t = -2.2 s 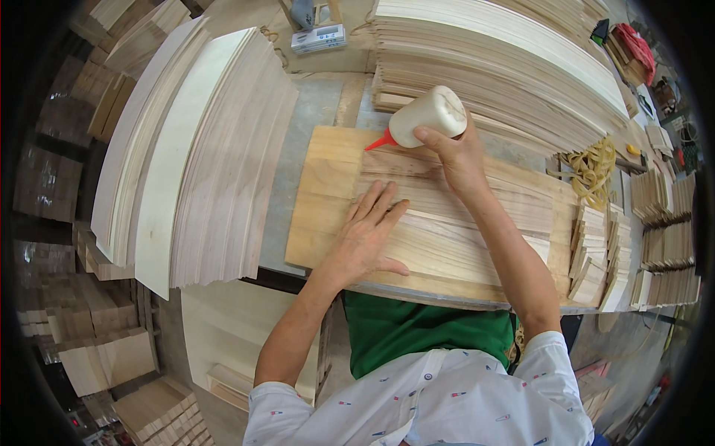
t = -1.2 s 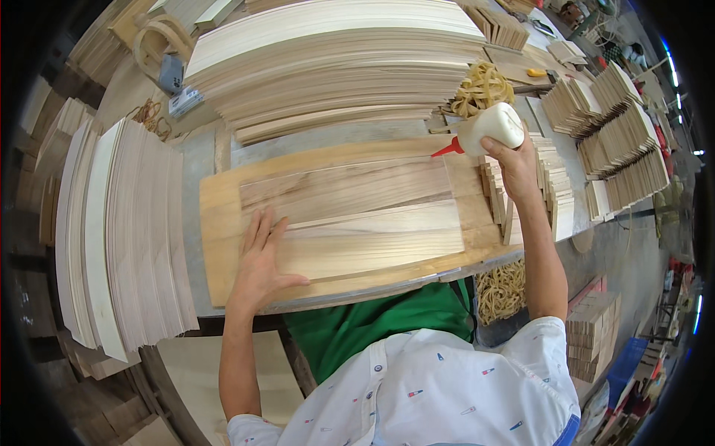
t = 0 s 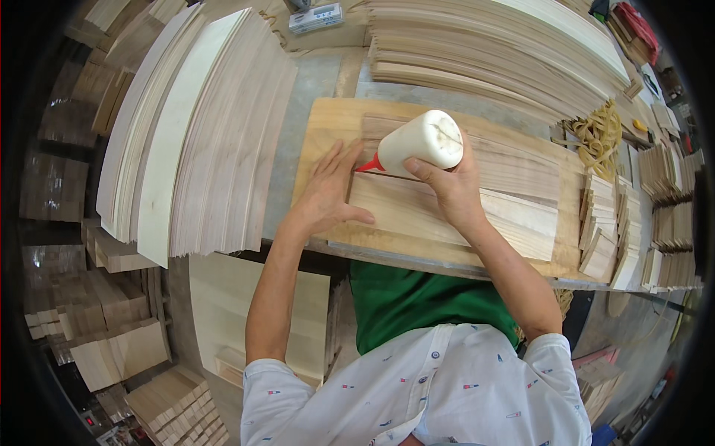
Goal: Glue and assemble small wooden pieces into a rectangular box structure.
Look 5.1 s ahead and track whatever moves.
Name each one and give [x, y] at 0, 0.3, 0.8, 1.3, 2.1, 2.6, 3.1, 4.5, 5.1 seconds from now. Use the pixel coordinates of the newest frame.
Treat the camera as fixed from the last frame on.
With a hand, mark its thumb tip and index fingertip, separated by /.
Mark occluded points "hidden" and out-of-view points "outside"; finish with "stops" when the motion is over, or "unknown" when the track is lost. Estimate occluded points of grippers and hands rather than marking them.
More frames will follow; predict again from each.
white glue bottle with red nozzle: [418, 145] [502, 166] [604, 212] [616, 210] [604, 203] [602, 249] [598, 285] [382, 107] [409, 66]
left hand: [371, 224]/[358, 143] [370, 220]/[361, 148] [356, 223]/[353, 148] [419, 254]/[444, 179] [420, 249]/[443, 182] [418, 247]/[443, 180] [423, 248]/[447, 180] [457, 245]/[462, 182] [454, 245]/[460, 183]
right hand: [407, 162]/[428, 123] [494, 183]/[511, 145] [602, 223]/[613, 198] [619, 211]/[619, 204] [605, 203]/[611, 201] [603, 253]/[609, 243] [601, 292]/[609, 278] [383, 122]/[376, 91] [403, 79]/[413, 45]

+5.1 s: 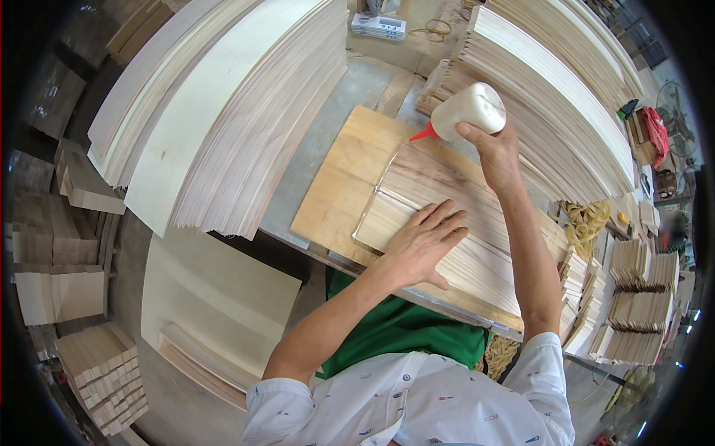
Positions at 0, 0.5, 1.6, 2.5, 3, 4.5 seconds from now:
white glue bottle with red nozzle: [465, 113] [454, 120] [499, 222] [500, 221] [502, 215] [511, 177]
right hand: [459, 124]/[472, 94] [452, 127]/[460, 102] [515, 225]/[505, 211] [515, 225]/[506, 208] [516, 220]/[508, 202] [530, 177]/[510, 161]

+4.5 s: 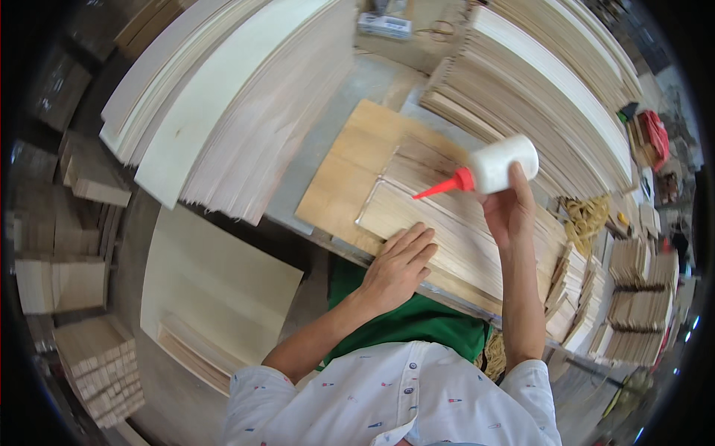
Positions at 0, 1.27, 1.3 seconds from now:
white glue bottle with red nozzle: [499, 165] [566, 224] [566, 224]
left hand: [425, 272]/[432, 247] [395, 273]/[401, 266] [398, 268]/[405, 260]
right hand: [518, 163]/[498, 150] [576, 285]/[582, 275] [577, 299]/[582, 291]

